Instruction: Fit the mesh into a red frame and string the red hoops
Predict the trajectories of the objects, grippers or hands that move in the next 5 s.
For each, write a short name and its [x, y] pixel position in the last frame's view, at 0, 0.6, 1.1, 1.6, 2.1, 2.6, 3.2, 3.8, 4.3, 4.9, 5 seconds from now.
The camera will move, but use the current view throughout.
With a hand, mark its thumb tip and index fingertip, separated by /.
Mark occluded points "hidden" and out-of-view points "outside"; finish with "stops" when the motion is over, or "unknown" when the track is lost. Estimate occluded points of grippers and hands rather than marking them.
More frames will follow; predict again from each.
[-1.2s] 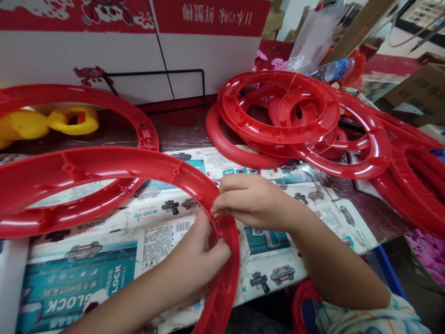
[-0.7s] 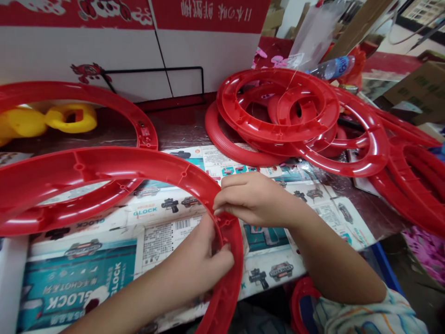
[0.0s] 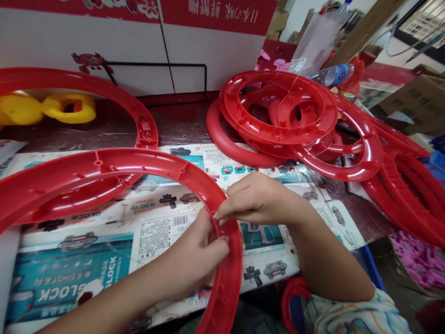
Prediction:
large red plastic hoop frame: [160, 163] [165, 166] [171, 166] [173, 165] [172, 168] [164, 163] [154, 163] [167, 167] [169, 172] [175, 170] [175, 171]
left hand: [240, 237]/[237, 216] [237, 245]/[239, 223] [239, 244]/[237, 213] [229, 219]/[235, 212] [232, 221]/[233, 215] [234, 246]/[230, 214] [228, 248]/[231, 216] [236, 252]/[233, 220] [226, 222]/[219, 208] [235, 224]/[227, 210] [234, 224]/[226, 210]
right hand: [222, 212]/[216, 219] [220, 207]/[219, 217] [217, 205]/[217, 213] [216, 205]/[218, 212] [216, 205]/[215, 210] [219, 213]/[224, 211] [221, 216]/[218, 221] [217, 208]/[219, 214] [212, 210]/[216, 207] [216, 206]/[222, 209] [216, 206]/[221, 209]

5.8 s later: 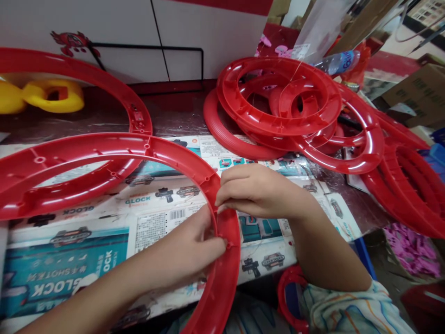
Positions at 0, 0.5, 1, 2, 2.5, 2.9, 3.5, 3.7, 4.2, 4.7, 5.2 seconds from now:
large red plastic hoop frame: [160, 150] [167, 156] [164, 160] [169, 158] [166, 161] [161, 161] [166, 164] [169, 166] stops
left hand: [233, 242]/[242, 224] [236, 223]/[234, 205] [218, 217]/[215, 202] unknown
right hand: [222, 200]/[219, 209] [217, 203]/[218, 208] [223, 202]/[223, 208] [218, 195]/[217, 200] [217, 200]/[217, 205] [216, 200]/[218, 202] [222, 197]/[215, 209] [223, 196]/[217, 208] [218, 198]/[216, 207] [215, 195]/[214, 198] [215, 194]/[214, 204]

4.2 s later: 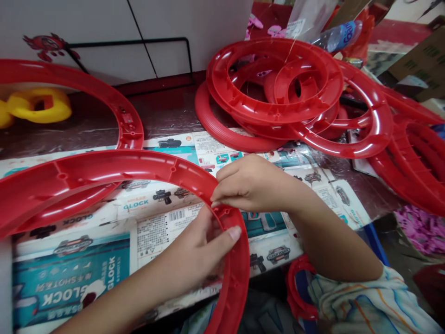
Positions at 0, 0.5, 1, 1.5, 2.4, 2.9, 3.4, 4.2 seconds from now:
large red plastic hoop frame: [163, 167] [159, 168] [161, 167] [151, 166] [163, 155] [162, 161] [160, 160] [166, 167]
left hand: [237, 219]/[234, 210] [219, 210]/[210, 197] [233, 228]/[225, 210] [218, 205]/[207, 191] [236, 246]/[235, 210] [229, 214]/[220, 199] [227, 228]/[225, 205] [224, 224]/[220, 207]
right hand: [215, 195]/[214, 205] [212, 193]/[212, 196] [210, 192]/[211, 203] [207, 193]/[210, 192] [219, 208]/[220, 215] [213, 211]/[216, 213] [217, 211]/[221, 215] [219, 209]/[220, 212]

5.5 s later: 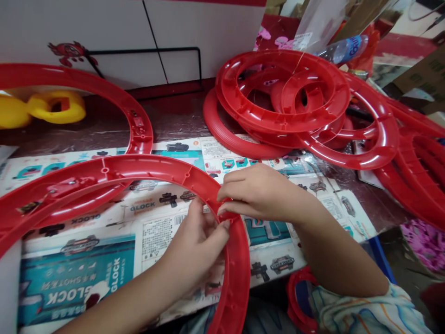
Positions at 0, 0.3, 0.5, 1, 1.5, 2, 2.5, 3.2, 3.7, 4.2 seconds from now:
large red plastic hoop frame: [163, 169] [162, 166] [166, 168] [167, 169] [178, 167] [181, 173] [178, 179] [180, 171] stops
left hand: [232, 213]/[220, 200] [232, 232]/[226, 209] [238, 237]/[233, 214] [245, 236]/[237, 214] [247, 230]/[240, 215] [236, 220]/[236, 215] [230, 222]/[223, 211] [236, 239]/[236, 224] [247, 245]/[246, 229] [235, 224]/[230, 214]
right hand: [220, 205]/[224, 203] [230, 210]/[226, 219] [230, 216]/[227, 220] [219, 208]/[219, 212] [224, 205]/[224, 211] [220, 206]/[221, 213] [214, 208]/[214, 217] [222, 206]/[219, 210] [222, 204]/[225, 210] [226, 211]/[215, 218]

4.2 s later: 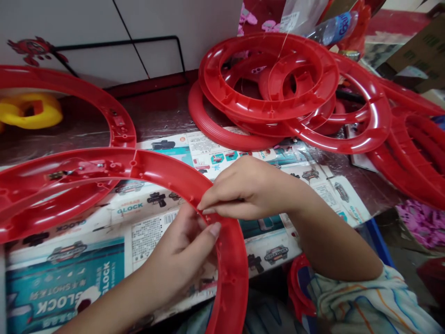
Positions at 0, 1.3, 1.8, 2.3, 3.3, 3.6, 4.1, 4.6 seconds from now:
large red plastic hoop frame: [160, 169] [156, 170] [162, 172] [161, 175] [162, 179] [162, 178] [156, 175] [155, 170]
left hand: [223, 218]/[219, 208] [224, 222]/[218, 209] [223, 218]/[225, 216] [228, 221]/[226, 222] [231, 234]/[225, 226] [234, 240]/[227, 232] [217, 205]/[206, 196] [219, 215]/[217, 206]
right hand: [211, 204]/[201, 212] [206, 204]/[208, 219] [204, 203]/[209, 215] [208, 211]/[217, 217] [203, 196]/[201, 207] [198, 207]/[199, 212] [200, 206]/[201, 211] [213, 195]/[213, 204]

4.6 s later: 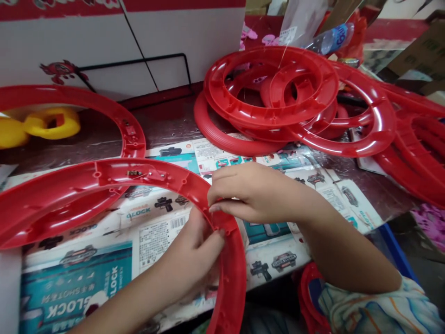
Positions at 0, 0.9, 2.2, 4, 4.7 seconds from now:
large red plastic hoop frame: [163, 175] [168, 180] [175, 181] [162, 182] [162, 183]
left hand: [224, 220]/[221, 210] [240, 238]/[237, 228] [235, 226]/[232, 225] [218, 213]/[203, 207] [236, 237]/[232, 220]
right hand: [218, 199]/[218, 208] [210, 205]/[214, 209] [216, 208]/[224, 210] [210, 193]/[210, 199] [205, 202]/[210, 205]

